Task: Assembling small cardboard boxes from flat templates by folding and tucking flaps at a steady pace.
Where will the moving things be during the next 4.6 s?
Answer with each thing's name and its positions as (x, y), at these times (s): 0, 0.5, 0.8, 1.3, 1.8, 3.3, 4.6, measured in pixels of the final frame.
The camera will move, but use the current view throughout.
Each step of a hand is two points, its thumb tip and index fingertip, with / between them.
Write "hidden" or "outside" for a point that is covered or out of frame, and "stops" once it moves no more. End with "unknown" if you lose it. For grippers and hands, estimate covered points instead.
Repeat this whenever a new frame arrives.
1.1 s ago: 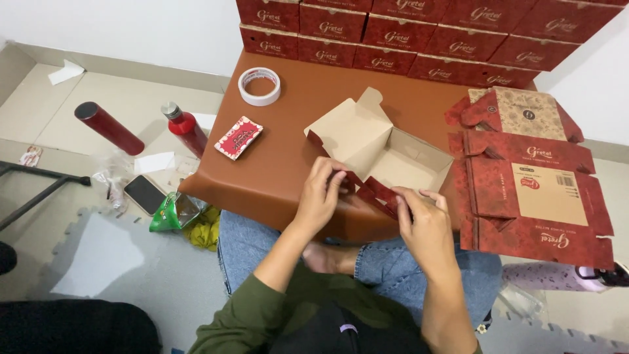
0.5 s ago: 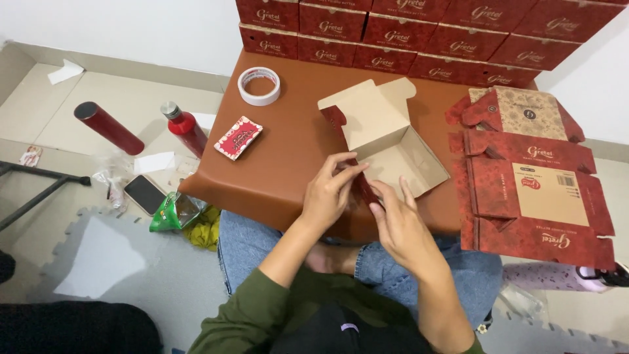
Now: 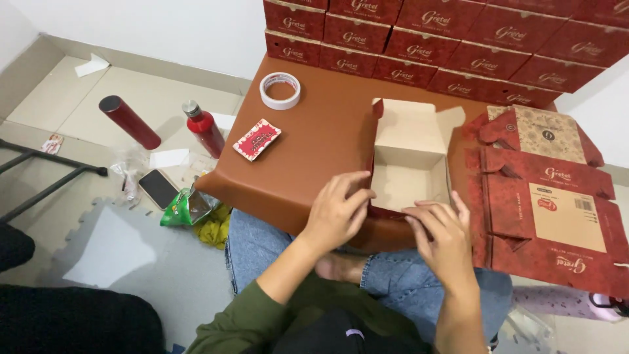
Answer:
red cardboard box with hinged lid: (410, 172) (400, 171) (400, 172) (401, 172) (403, 175) (408, 178) (411, 193)
red card with white patterned border: (257, 139) (257, 139) (257, 137) (259, 136) (262, 134) (399, 185) (399, 185)
left hand: (367, 201)/(372, 195) (268, 150)/(259, 141) (266, 152)/(258, 145) (262, 143)/(263, 145) (263, 139)/(260, 139) (389, 126)/(377, 104) (368, 185)/(371, 154)
right hand: (406, 217)/(403, 212) (393, 213)/(387, 209) (393, 212)/(388, 208) (393, 212)/(388, 208) (394, 213)/(389, 209) (457, 129)/(470, 123) (445, 206)/(459, 176)

